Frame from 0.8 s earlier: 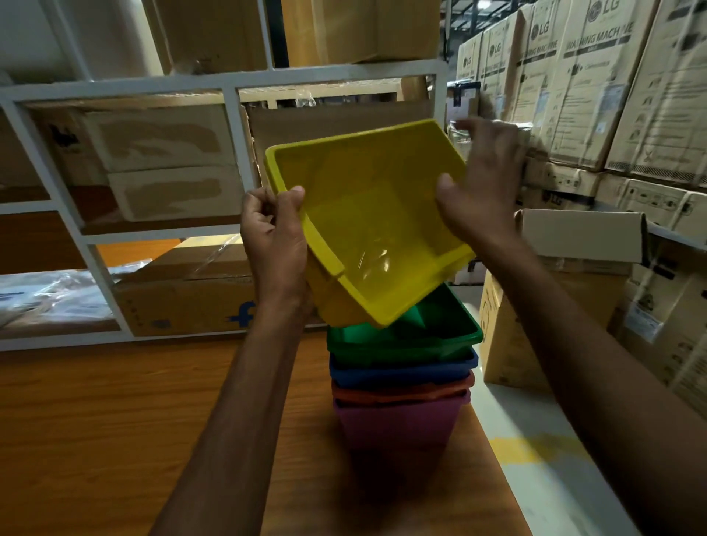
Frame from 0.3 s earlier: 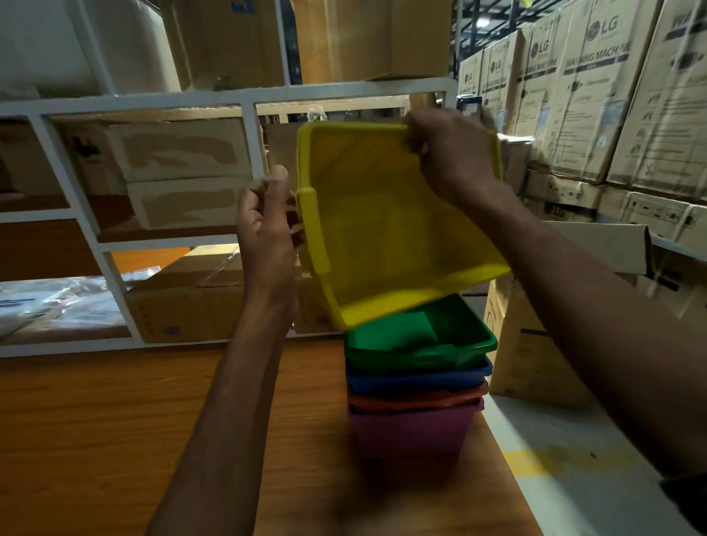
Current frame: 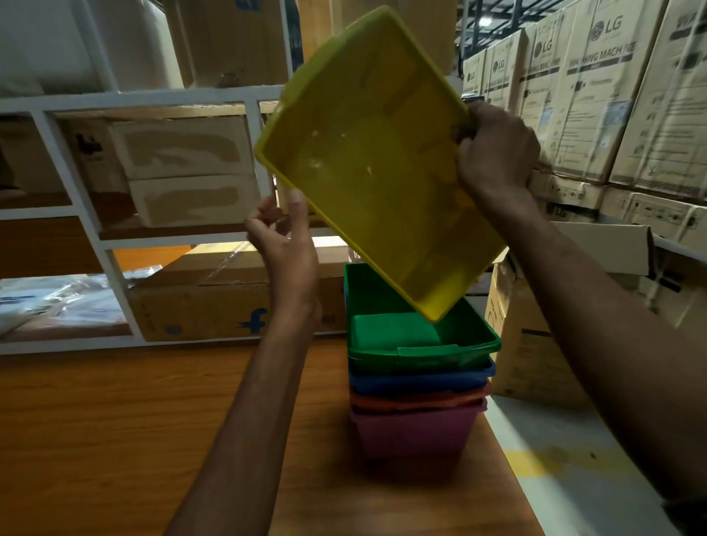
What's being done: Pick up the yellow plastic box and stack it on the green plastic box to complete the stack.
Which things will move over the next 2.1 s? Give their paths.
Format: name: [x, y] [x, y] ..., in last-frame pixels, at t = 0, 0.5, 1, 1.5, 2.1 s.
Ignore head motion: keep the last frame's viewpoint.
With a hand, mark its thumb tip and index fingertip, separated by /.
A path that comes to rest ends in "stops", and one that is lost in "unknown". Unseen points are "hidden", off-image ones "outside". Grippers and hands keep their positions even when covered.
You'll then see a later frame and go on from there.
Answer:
yellow plastic box: [381, 166] [384, 180] [415, 272] [411, 295] [412, 296]
left hand: [294, 196]/[281, 197] [316, 187]/[310, 171] [350, 224]/[348, 233] [346, 275]/[346, 281] [334, 290]/[340, 295]
right hand: [476, 129]/[458, 121] [467, 182]/[458, 164] [467, 239]/[464, 247] [459, 274]/[459, 277] [487, 282]/[483, 291]

